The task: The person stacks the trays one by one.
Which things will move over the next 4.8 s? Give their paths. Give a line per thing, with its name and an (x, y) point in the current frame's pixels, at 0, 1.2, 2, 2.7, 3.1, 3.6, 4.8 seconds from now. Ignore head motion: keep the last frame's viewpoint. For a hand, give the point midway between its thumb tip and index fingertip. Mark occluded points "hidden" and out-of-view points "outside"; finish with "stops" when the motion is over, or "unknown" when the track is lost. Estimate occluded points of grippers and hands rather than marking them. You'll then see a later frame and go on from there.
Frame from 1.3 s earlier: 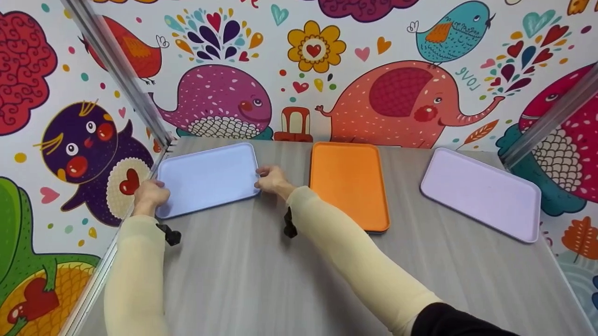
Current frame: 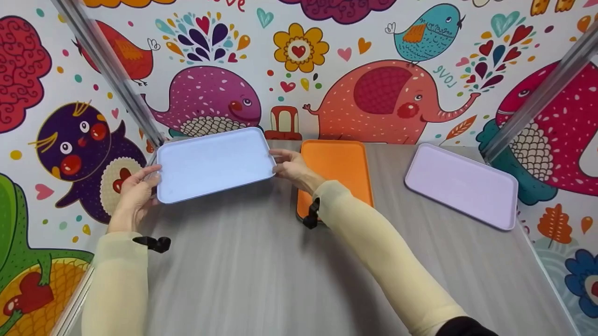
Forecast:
light blue tray: (215, 164) (247, 166) (267, 172) (289, 170) (310, 166) (333, 174) (337, 177)
left hand: (163, 175) (207, 196) (215, 168) (252, 161) (271, 164) (294, 172) (325, 165)
right hand: (270, 166) (275, 178) (302, 174) (328, 168) (345, 166) (365, 177) (380, 184)

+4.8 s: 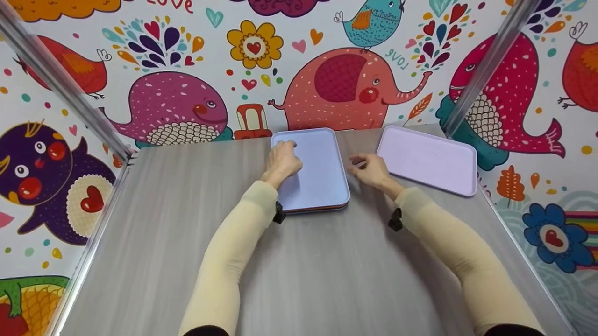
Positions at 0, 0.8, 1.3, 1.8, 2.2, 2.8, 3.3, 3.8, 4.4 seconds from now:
lilac tray: (427, 160) (427, 160) (427, 160) (426, 159) (425, 157) (423, 148) (413, 147) (403, 140) hidden
left hand: (296, 157) (354, 152) (370, 161) (382, 167) (379, 165) (372, 148) (363, 145) (355, 147) unknown
right hand: (350, 168) (419, 161) (464, 175) (467, 185) (471, 184) (470, 175) (466, 167) (454, 159) unknown

